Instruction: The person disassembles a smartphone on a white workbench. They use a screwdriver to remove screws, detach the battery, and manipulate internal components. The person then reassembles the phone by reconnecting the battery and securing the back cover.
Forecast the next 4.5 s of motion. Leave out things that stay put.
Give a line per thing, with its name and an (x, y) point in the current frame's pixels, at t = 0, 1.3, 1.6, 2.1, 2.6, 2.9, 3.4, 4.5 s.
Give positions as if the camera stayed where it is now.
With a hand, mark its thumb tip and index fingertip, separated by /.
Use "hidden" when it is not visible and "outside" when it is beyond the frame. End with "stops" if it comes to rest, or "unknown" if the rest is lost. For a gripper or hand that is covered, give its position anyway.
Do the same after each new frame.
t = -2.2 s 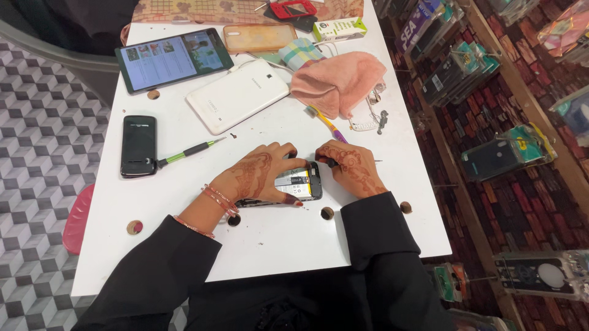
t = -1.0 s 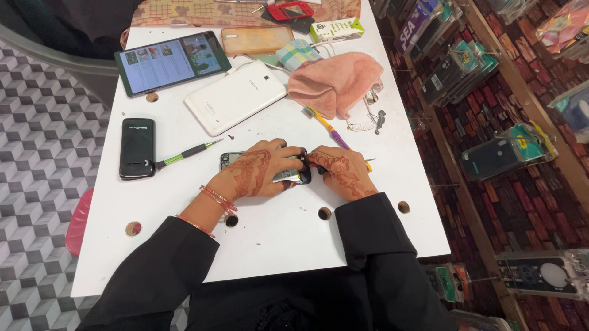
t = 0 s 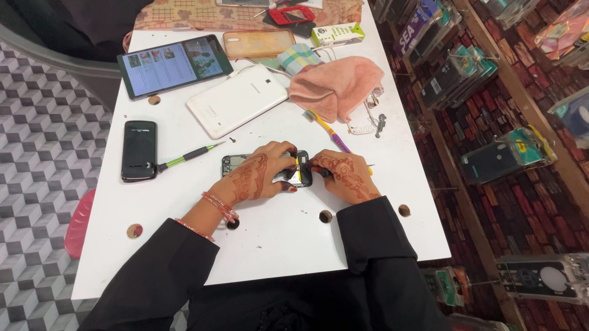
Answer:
green and black precision screwdriver: (335, 170) (358, 138) (359, 132) (330, 143) (326, 150) stops
left hand: (292, 193)/(292, 172) (290, 192)/(300, 179) stops
right hand: (319, 170)/(311, 167) (354, 130)/(357, 130) (358, 135)/(383, 130) (319, 149)/(345, 136) (317, 155)/(338, 132) (317, 157)/(336, 133) (324, 158)/(333, 134) (321, 160)/(329, 143)

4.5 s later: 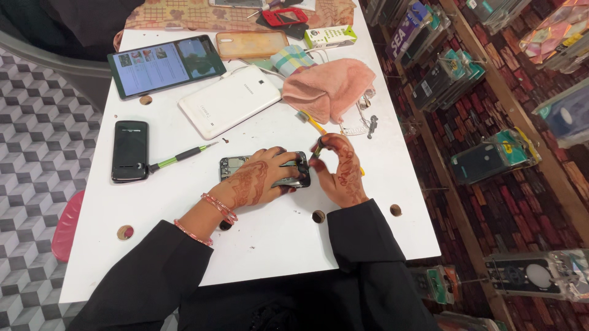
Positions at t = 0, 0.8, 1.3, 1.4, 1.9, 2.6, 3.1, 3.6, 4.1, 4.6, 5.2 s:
opened smartphone with exposed battery: (265, 172) (262, 174) (262, 174) (262, 174) (262, 174) (262, 174) (262, 174) (262, 174) (260, 176) (256, 181) (253, 184)
green and black precision screwdriver: (318, 151) (320, 147) (318, 150) (318, 149) (327, 143) (313, 148) (306, 162) (312, 159) (316, 153) (312, 152) (311, 152)
left hand: (287, 191)/(297, 181) (231, 136)/(241, 127) (244, 134)/(246, 132) (246, 132)/(245, 131) (248, 132)/(244, 130) (262, 128)/(255, 119) (283, 150)/(271, 138) (289, 152)/(275, 141) (294, 206)/(294, 166) (283, 207)/(289, 175) (299, 206)/(275, 162)
right hand: (315, 161)/(324, 144) (312, 157)/(328, 143) (316, 157)/(328, 143) (310, 155)/(329, 140) (318, 149)/(334, 127) (293, 148)/(304, 133) (301, 158)/(293, 148) (306, 157)/(300, 142) (310, 153)/(313, 145) (305, 158)/(308, 150) (308, 157)/(306, 152)

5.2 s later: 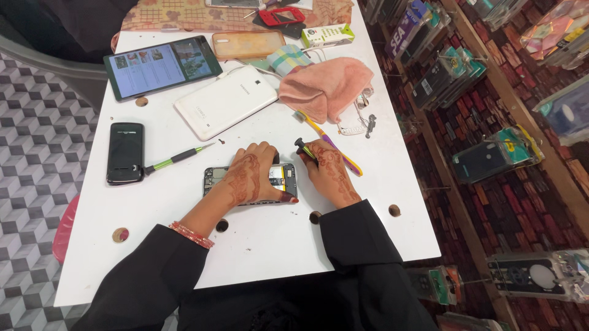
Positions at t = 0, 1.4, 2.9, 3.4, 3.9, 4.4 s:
green and black precision screwdriver: (308, 153) (311, 159) (306, 166) stops
left hand: (296, 206)/(272, 162) (288, 181)/(273, 161) (284, 207)/(288, 152) (284, 209)/(285, 161) (286, 210)/(284, 156) (288, 212)/(287, 168)
right hand: (305, 158)/(303, 152) (298, 161)/(297, 155) (293, 174)/(299, 152) (296, 173)/(298, 154) (298, 168)/(297, 158) (299, 173)/(300, 159)

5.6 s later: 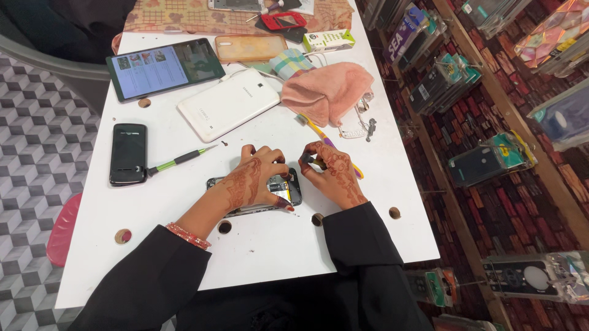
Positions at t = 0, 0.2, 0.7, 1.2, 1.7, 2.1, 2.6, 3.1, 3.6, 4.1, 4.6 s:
green and black precision screwdriver: (318, 163) (318, 163) (310, 170) (310, 170) (311, 168) (330, 159) (354, 140) (342, 134) (340, 135) (325, 137) (322, 138)
left hand: (289, 216)/(284, 183) (289, 216)/(284, 184) (289, 215)/(284, 184) (290, 216)/(284, 182) (290, 216)/(284, 182) (289, 215)/(286, 176) (289, 215)/(288, 181) (284, 212)/(282, 169) (282, 214)/(277, 170) (281, 215)/(280, 169) (291, 211)/(288, 167)
right hand: (302, 166)/(306, 154) (303, 166)/(307, 154) (303, 173)/(300, 157) (299, 176)/(296, 157) (304, 172)/(298, 156) (319, 147)/(312, 150) (344, 135)/(362, 126) (330, 138)/(372, 117) (332, 137)/(374, 119) (318, 143)/(334, 124) (312, 153)/(334, 117)

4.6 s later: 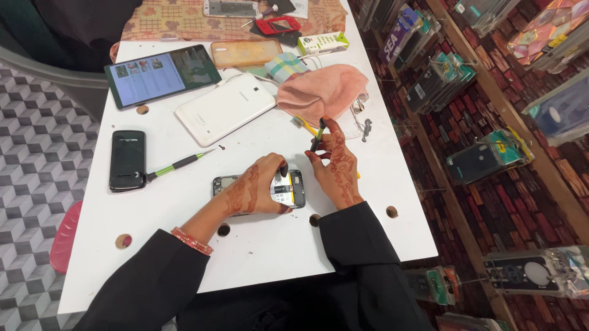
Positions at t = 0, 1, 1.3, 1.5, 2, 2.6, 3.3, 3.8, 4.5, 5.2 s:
green and black precision screwdriver: (317, 140) (328, 133) (319, 139) (313, 141) (306, 144) (302, 147) (303, 152) stops
right hand: (307, 154)/(327, 118) (315, 148)/(355, 116) (309, 153)/(340, 119) (303, 156)/(331, 121) (298, 159)/(311, 130) (296, 158)/(310, 134) (305, 150)/(314, 141) (303, 158)/(313, 145) (305, 152)/(320, 149) (309, 153)/(317, 148)

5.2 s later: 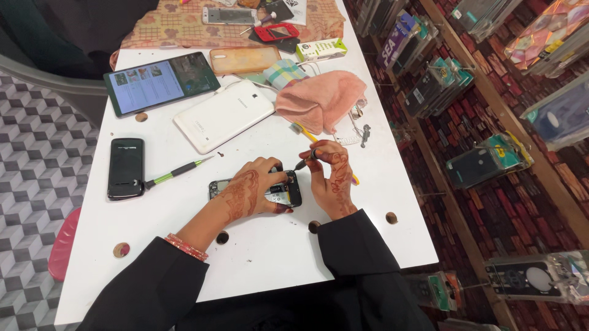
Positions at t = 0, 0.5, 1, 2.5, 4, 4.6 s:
green and black precision screwdriver: (306, 160) (307, 159) (309, 159) (314, 151) (310, 155) (307, 157)
left hand: (287, 214)/(286, 183) (289, 215)/(285, 184) (268, 222)/(271, 180) (282, 216)/(279, 184) (231, 197)/(235, 177) (224, 195)/(229, 176)
right hand: (308, 160)/(316, 155) (306, 163)/(321, 155) (303, 163)/(327, 155) (310, 158)/(313, 146) (296, 163)/(324, 137) (295, 164)/(322, 137)

